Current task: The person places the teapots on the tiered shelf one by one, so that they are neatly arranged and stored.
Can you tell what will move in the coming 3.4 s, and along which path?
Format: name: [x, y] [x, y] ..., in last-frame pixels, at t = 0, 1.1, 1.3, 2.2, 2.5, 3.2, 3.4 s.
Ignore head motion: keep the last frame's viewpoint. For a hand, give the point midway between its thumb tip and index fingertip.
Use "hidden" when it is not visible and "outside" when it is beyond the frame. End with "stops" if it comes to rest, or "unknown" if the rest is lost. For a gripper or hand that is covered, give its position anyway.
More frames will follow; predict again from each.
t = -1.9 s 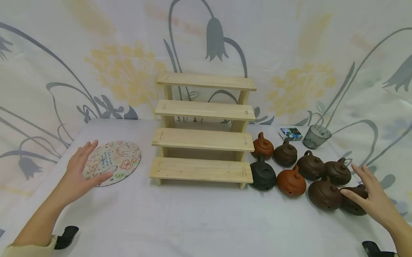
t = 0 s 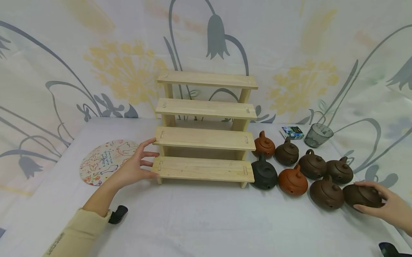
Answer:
tall dark brown clay teapot: [361, 198] [337, 169] [328, 164] [285, 140] [273, 131] [239, 102] [230, 96]
left hand: [160, 157] [161, 153] [160, 145] [159, 135] stops
right hand: [351, 193] [329, 169] [321, 163] [280, 142] [268, 132] [234, 103] [224, 97]

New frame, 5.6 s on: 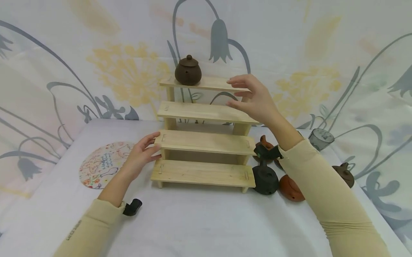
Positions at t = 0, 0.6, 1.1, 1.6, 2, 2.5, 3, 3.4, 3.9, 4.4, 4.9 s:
squat dark brown clay teapot: [343, 176] [343, 176] [343, 176] [343, 176] [343, 176] [343, 176] [343, 176] [342, 177] [343, 178] [348, 167] [335, 151]
right hand: [229, 93] [262, 115] [289, 139] [308, 157] [321, 169] [342, 172] [338, 171] [337, 170] [338, 172] [347, 160] [334, 145]

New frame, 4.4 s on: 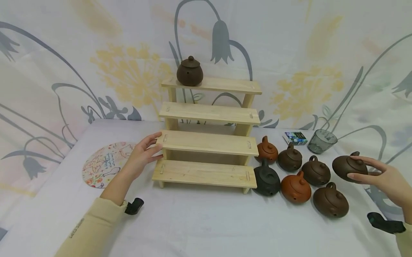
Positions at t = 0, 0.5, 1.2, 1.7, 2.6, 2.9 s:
squat dark brown clay teapot: [349, 168] [335, 151] [306, 128] [283, 112] [246, 81] [238, 80]
right hand: [350, 162] [336, 146] [307, 125] [283, 109] [247, 79] [242, 76]

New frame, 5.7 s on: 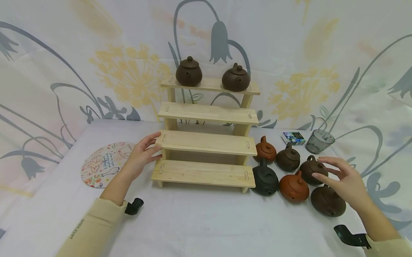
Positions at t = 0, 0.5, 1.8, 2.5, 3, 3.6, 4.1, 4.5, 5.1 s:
wide round brown clay teapot: [328, 201] [328, 201] [327, 201] [320, 183] [294, 165] [265, 147] [237, 131] [217, 121] [193, 109]
right hand: [316, 167] [322, 180] [321, 193] [311, 174] [285, 159] [256, 142] [230, 127] [209, 116] [187, 101]

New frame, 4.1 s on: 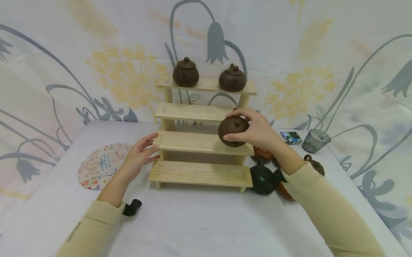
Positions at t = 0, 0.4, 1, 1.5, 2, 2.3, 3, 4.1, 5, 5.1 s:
wide round brown clay teapot: [234, 131] [214, 121] [191, 109] [184, 106] stops
right hand: [227, 127] [206, 117] [184, 101] [182, 97] [207, 105] [225, 114] [260, 133] [307, 157] [309, 166] [308, 165]

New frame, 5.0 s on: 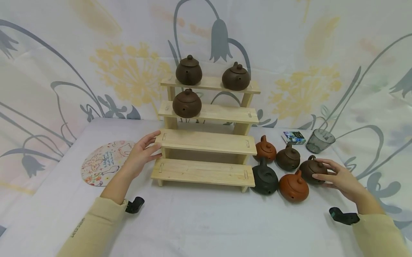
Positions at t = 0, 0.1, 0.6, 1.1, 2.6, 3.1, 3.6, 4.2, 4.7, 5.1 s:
round dark brown clay teapot: [313, 171] [314, 171] [314, 173] [320, 163] [271, 125] [251, 116] [237, 109] stops
right hand: [313, 167] [312, 166] [313, 166] [318, 156] [271, 119] [252, 111] [238, 102] [240, 105] [255, 117] [271, 139]

